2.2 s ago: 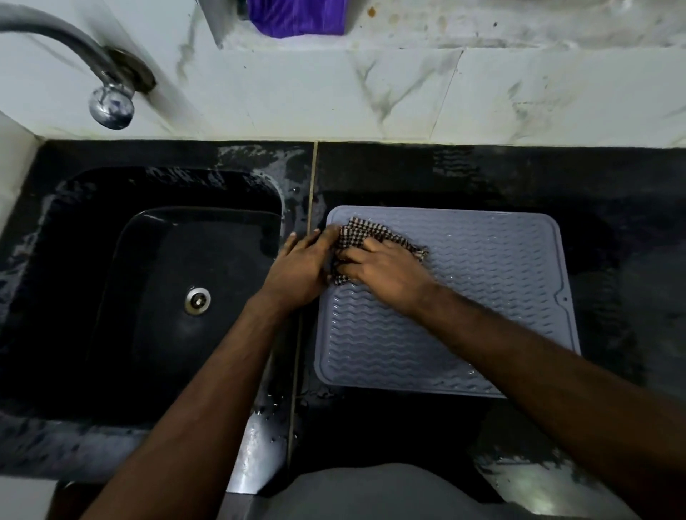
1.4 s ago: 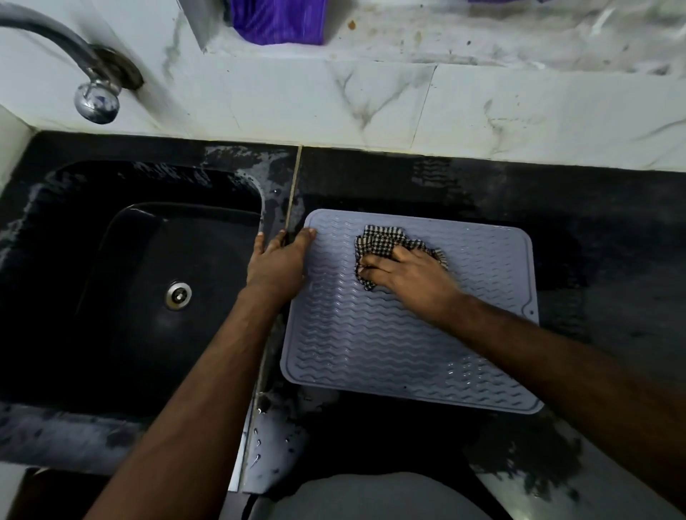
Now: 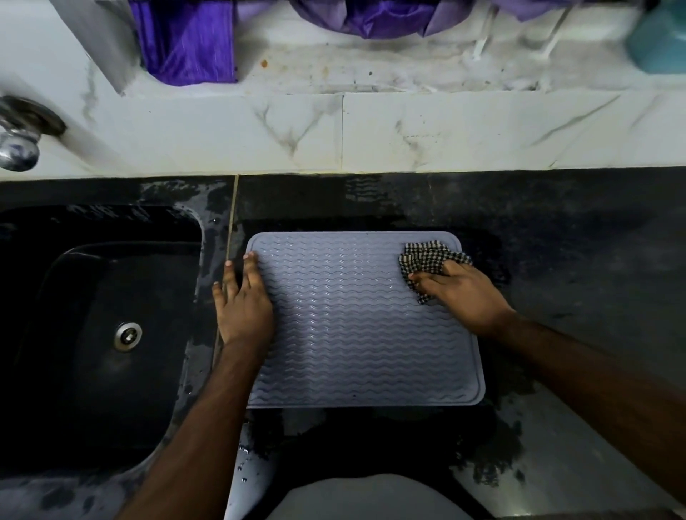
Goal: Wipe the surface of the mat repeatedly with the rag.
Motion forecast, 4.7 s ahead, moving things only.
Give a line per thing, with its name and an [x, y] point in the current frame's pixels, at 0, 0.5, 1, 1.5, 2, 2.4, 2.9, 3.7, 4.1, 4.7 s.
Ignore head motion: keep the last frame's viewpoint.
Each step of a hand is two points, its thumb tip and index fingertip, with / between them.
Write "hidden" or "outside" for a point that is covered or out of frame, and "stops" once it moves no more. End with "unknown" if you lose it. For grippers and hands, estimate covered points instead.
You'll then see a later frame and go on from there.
black and white checkered rag: [429, 264] [388, 249] [279, 248] [309, 251] [386, 251] [430, 249] [367, 255] [323, 272] [396, 272] [475, 265]
left hand: [251, 293]/[243, 253] [251, 293]/[256, 254] [260, 281]/[256, 245] [260, 277]/[264, 239] [259, 272]/[260, 239] [257, 275]/[258, 240] [252, 285]/[255, 256] [255, 303]/[253, 269] [252, 306]/[254, 272] [253, 310]/[256, 274]
right hand: [434, 296]/[418, 278] [404, 262]/[387, 250] [284, 283]/[268, 274] [325, 263]/[303, 264] [404, 268]/[378, 266] [452, 272]/[425, 268] [387, 261]/[358, 245] [338, 301]/[308, 289] [402, 305]/[383, 297] [463, 298]/[457, 293]

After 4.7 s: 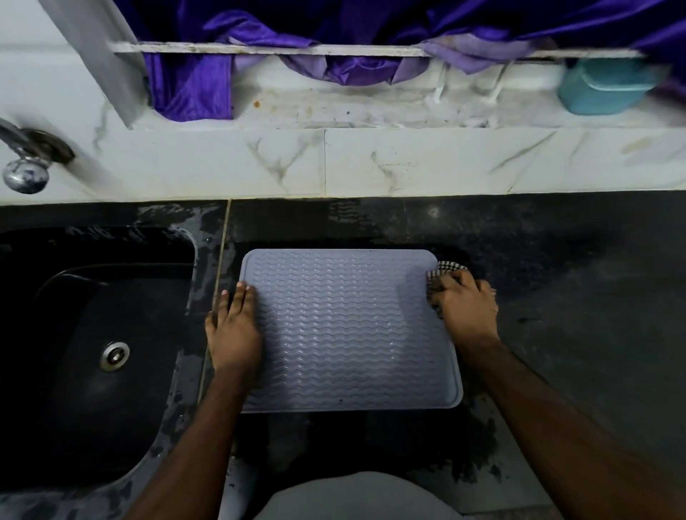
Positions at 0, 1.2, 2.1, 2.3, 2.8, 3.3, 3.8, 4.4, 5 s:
black and white checkered rag: [446, 276] [280, 310] [401, 313] [426, 313] [391, 310] [242, 322] [258, 321] [307, 328] [366, 329]
left hand: [243, 321]/[247, 287] [243, 337]/[253, 305] [245, 330]/[257, 302] [244, 331]/[256, 302] [230, 341]/[232, 312] [229, 348]/[222, 318] [230, 343]/[235, 311] [249, 335]/[267, 298] [255, 329]/[271, 304]
right hand: [437, 305]/[432, 301] [295, 329]/[272, 321] [413, 330]/[399, 324] [435, 330]/[426, 323] [406, 310]/[394, 298] [266, 337]/[223, 324] [267, 351]/[242, 336] [325, 352]/[299, 336] [376, 349]/[363, 338]

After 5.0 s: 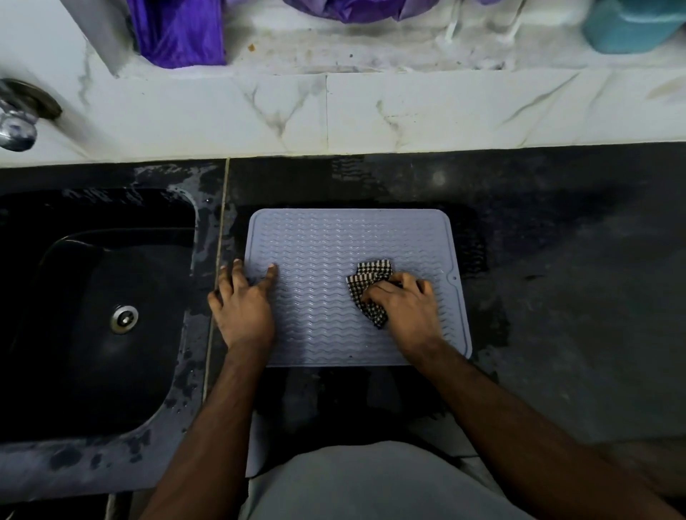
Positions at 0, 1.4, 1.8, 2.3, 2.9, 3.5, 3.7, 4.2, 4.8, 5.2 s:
black and white checkered rag: [370, 287] [305, 300] [261, 298] [287, 294] [350, 300] [417, 299] [439, 299] [457, 297] [249, 303] [254, 316]
left hand: [259, 288]/[273, 264] [245, 327]/[253, 294] [240, 340]/[235, 301] [259, 322]/[267, 291] [294, 301]/[267, 285] [333, 305]/[294, 268] [329, 306]/[298, 275] [328, 307]/[298, 281] [235, 338]/[235, 324] [232, 346]/[238, 324]
right hand: [380, 306]/[367, 296] [327, 302]/[306, 287] [267, 328]/[242, 305] [280, 328]/[268, 317] [363, 322]/[347, 312] [426, 320]/[411, 311] [446, 320]/[433, 310] [477, 306]/[465, 295] [275, 314]/[247, 278] [240, 347]/[246, 319]

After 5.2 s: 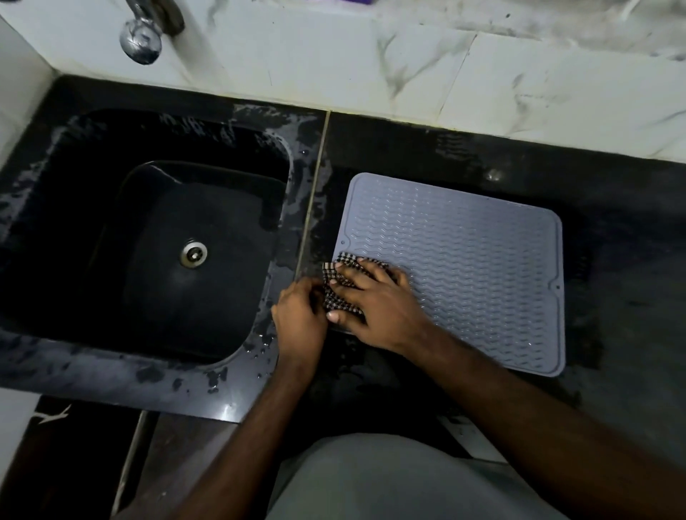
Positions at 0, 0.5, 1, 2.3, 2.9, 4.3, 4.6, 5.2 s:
black and white checkered rag: [345, 281] [344, 281] [364, 289] [485, 320] [510, 324] [463, 329] [358, 303] [360, 296]
left hand: [315, 305]/[324, 286] [315, 299]/[324, 280] [329, 296]/[335, 281] [333, 296]/[338, 270] [350, 305]/[348, 276] [389, 313]/[380, 294] [311, 317]/[313, 302] [332, 304]/[331, 280]
right hand: [332, 309]/[332, 283] [347, 307]/[338, 283] [371, 313]/[351, 303] [500, 352]/[477, 321] [526, 352]/[500, 324] [463, 323]/[457, 305] [368, 311]/[352, 282] [361, 325]/[346, 311]

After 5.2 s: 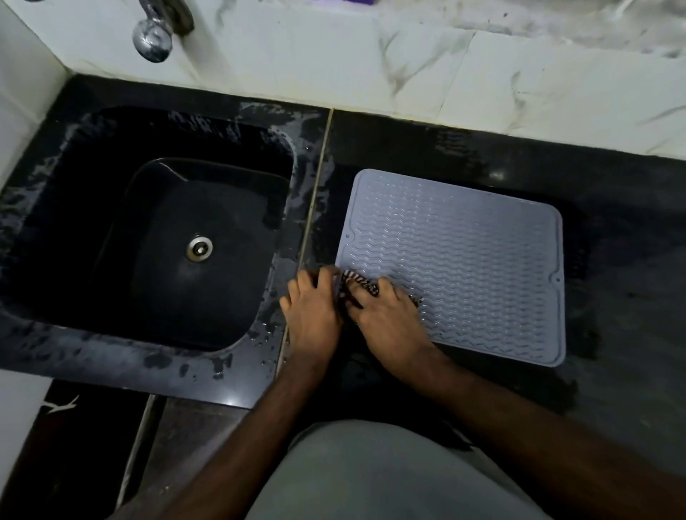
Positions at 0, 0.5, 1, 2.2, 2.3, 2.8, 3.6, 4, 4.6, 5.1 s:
black and white checkered rag: [360, 285] [428, 306] [467, 311] [576, 347] [554, 353] [392, 308] [339, 292] [358, 311] [384, 325] [355, 304]
left hand: [333, 293]/[332, 271] [344, 294]/[348, 286] [449, 284]/[422, 281] [464, 304]/[430, 271] [454, 302]/[424, 278] [337, 306]/[341, 283] [326, 306]/[331, 300] [330, 300]/[332, 297] [332, 302]/[332, 295] [330, 302]/[333, 290]
right hand: [361, 313]/[347, 300] [431, 331]/[411, 311] [465, 338]/[452, 331] [580, 374]/[570, 357] [564, 376]/[558, 353] [409, 328]/[394, 298] [357, 302]/[339, 287] [370, 327]/[343, 316] [378, 322]/[363, 307] [353, 292]/[352, 263]

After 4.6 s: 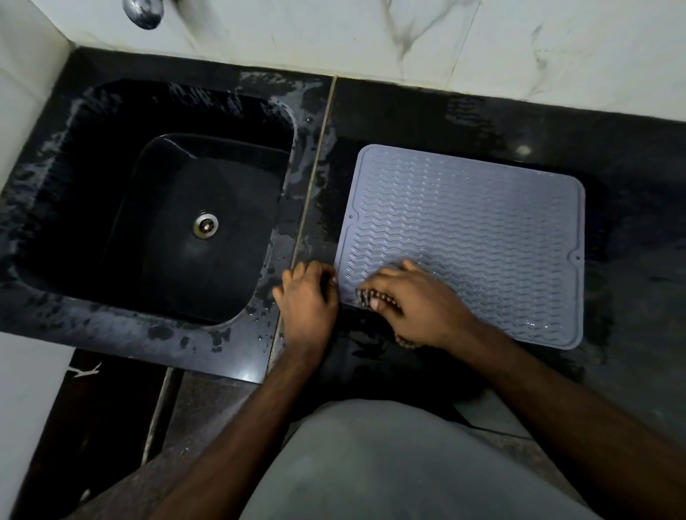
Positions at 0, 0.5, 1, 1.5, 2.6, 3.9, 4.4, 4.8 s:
black and white checkered rag: [379, 303] [351, 282] [368, 239] [339, 277] [339, 255] [345, 283] [374, 310] [446, 320]
left hand: [329, 279]/[330, 273] [327, 279]/[331, 267] [321, 281]/[335, 271] [321, 278]/[328, 275] [319, 278]/[328, 268] [345, 232]/[352, 205] [346, 233]/[353, 207] [408, 255]/[400, 222]
right hand: [373, 301]/[359, 285] [349, 270]/[350, 240] [339, 266]/[343, 231] [332, 264]/[345, 226] [347, 271]/[341, 241] [347, 310]/[340, 299] [379, 327]/[367, 320] [441, 317]/[428, 298]

